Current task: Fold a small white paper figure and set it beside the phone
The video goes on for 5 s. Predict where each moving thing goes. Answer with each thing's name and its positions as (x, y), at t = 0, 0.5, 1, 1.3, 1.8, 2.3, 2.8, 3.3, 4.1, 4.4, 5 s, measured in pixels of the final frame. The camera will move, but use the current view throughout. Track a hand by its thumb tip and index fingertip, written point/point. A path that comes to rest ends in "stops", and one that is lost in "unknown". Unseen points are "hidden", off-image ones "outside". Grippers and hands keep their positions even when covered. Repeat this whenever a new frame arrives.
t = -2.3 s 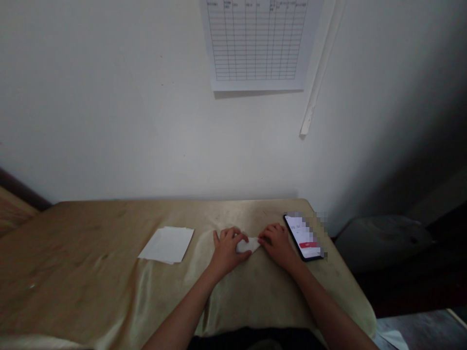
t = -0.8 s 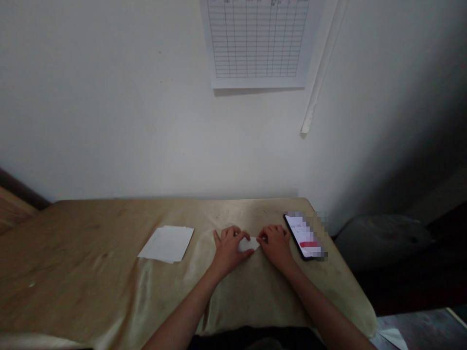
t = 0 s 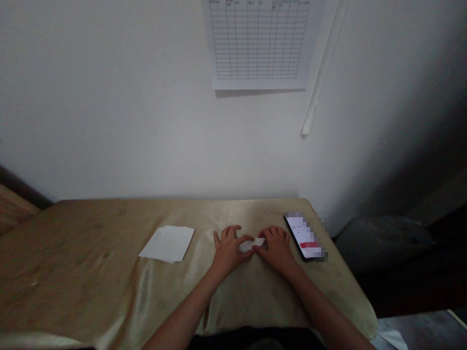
left hand: (253, 251)/(253, 240) (251, 253)/(253, 240) (251, 254)/(252, 240) (252, 253)/(253, 241) (248, 249)/(252, 241) (248, 249)/(252, 240) (248, 250)/(252, 240) (251, 253)/(252, 240) (250, 254)/(252, 240) (252, 254)/(252, 240) (238, 255)/(244, 241)
right hand: (256, 245)/(260, 238) (264, 241)/(263, 233) (271, 236)/(266, 231) (271, 234)/(265, 233) (266, 238)/(264, 233) (259, 248)/(262, 234) (255, 252)/(262, 234) (259, 249)/(262, 234) (270, 235)/(264, 234) (261, 244)/(260, 235) (261, 244)/(260, 235)

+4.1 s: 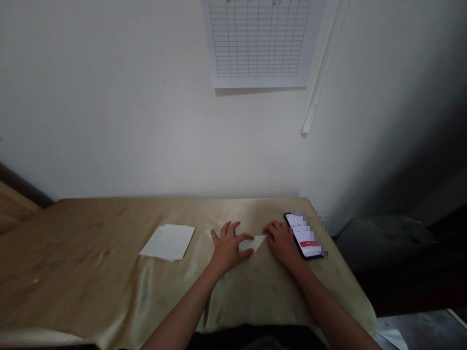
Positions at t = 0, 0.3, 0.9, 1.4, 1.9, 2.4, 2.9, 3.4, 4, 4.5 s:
left hand: (250, 253)/(252, 239) (252, 253)/(252, 239) (238, 254)/(244, 240) (241, 258)/(245, 239) (242, 245)/(243, 242) (241, 236)/(242, 237) (245, 248)/(253, 238) (246, 250)/(252, 241) (246, 246)/(250, 237) (246, 245)/(249, 241)
right hand: (270, 234)/(264, 233) (261, 242)/(260, 234) (261, 243)/(260, 234) (260, 243)/(260, 232) (259, 245)/(258, 233) (264, 234)/(259, 232) (261, 240)/(259, 237) (261, 241)/(256, 228) (256, 252)/(255, 243) (259, 243)/(254, 242)

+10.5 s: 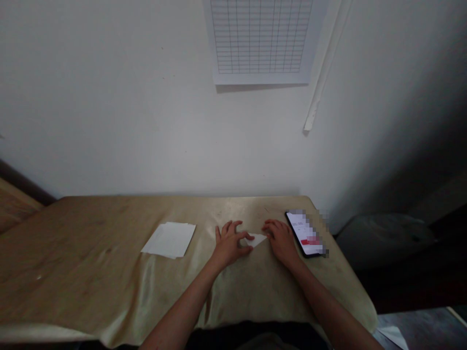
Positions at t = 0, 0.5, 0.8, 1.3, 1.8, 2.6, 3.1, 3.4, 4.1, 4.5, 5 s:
left hand: (250, 250)/(251, 239) (248, 243)/(253, 238) (246, 243)/(252, 237) (246, 244)/(251, 237) (247, 244)/(252, 237) (247, 245)/(251, 238) (247, 244)/(251, 237) (247, 244)/(252, 236) (247, 244)/(251, 237) (250, 247)/(251, 234) (237, 232)/(237, 224)
right hand: (271, 234)/(263, 230) (270, 232)/(264, 231) (267, 235)/(264, 231) (256, 244)/(260, 231) (257, 243)/(261, 231) (268, 232)/(264, 230) (269, 229)/(266, 230) (267, 231)/(265, 229) (256, 247)/(260, 230) (257, 241)/(260, 231) (258, 241)/(260, 231)

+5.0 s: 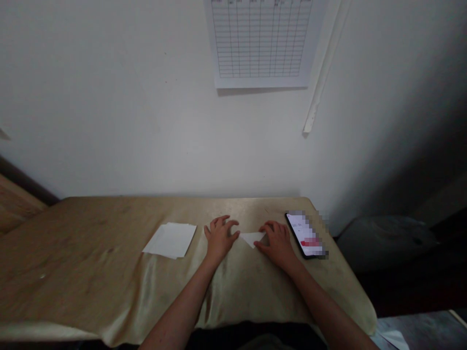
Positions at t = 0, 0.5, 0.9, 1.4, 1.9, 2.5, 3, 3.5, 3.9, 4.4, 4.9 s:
small folded white paper: (252, 238) (252, 239) (253, 240) (253, 240) (253, 241) (253, 240) (255, 243) (256, 229) (254, 234) (254, 238) (257, 241)
left hand: (237, 233)/(238, 225) (240, 235)/(240, 227) (241, 236)/(240, 234) (242, 238)/(244, 236) (245, 243)/(243, 238) (253, 251)/(244, 237) (247, 247)/(248, 239) (244, 237)/(245, 235) (248, 239)/(252, 236) (246, 239)/(246, 241) (254, 243)/(256, 238)
right hand: (258, 242)/(261, 232) (264, 236)/(261, 232) (266, 235)/(260, 232) (266, 237)/(260, 235) (263, 241)/(261, 234) (258, 250)/(261, 234) (263, 242)/(259, 233) (264, 234)/(263, 234) (260, 238)/(259, 237) stops

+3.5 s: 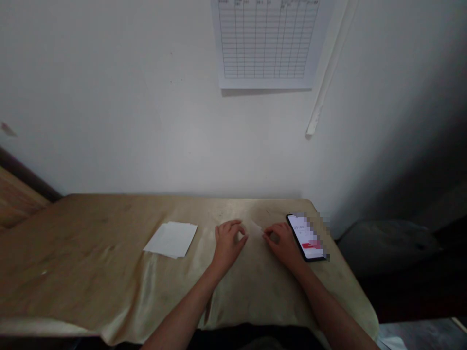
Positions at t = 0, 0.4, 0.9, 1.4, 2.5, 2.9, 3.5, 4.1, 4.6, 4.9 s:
small folded white paper: (257, 230) (255, 235) (255, 239) (258, 242) (256, 241) (253, 240) (257, 242) stops
left hand: (245, 238)/(245, 236) (249, 241)/(253, 237) (247, 240)/(247, 242) (255, 244)/(257, 239) (255, 244)/(254, 235) (250, 242)/(252, 232) (254, 244)/(255, 237) (249, 244)/(253, 241) (249, 249)/(254, 245) (255, 253)/(255, 240)
right hand: (265, 236)/(264, 236) (261, 239)/(260, 239) (260, 239)/(257, 233) (261, 237)/(256, 236) (261, 240)/(258, 235) (262, 240)/(258, 235) (262, 240)/(259, 233) (266, 245)/(254, 240) (268, 248)/(257, 246) (267, 248)/(257, 246)

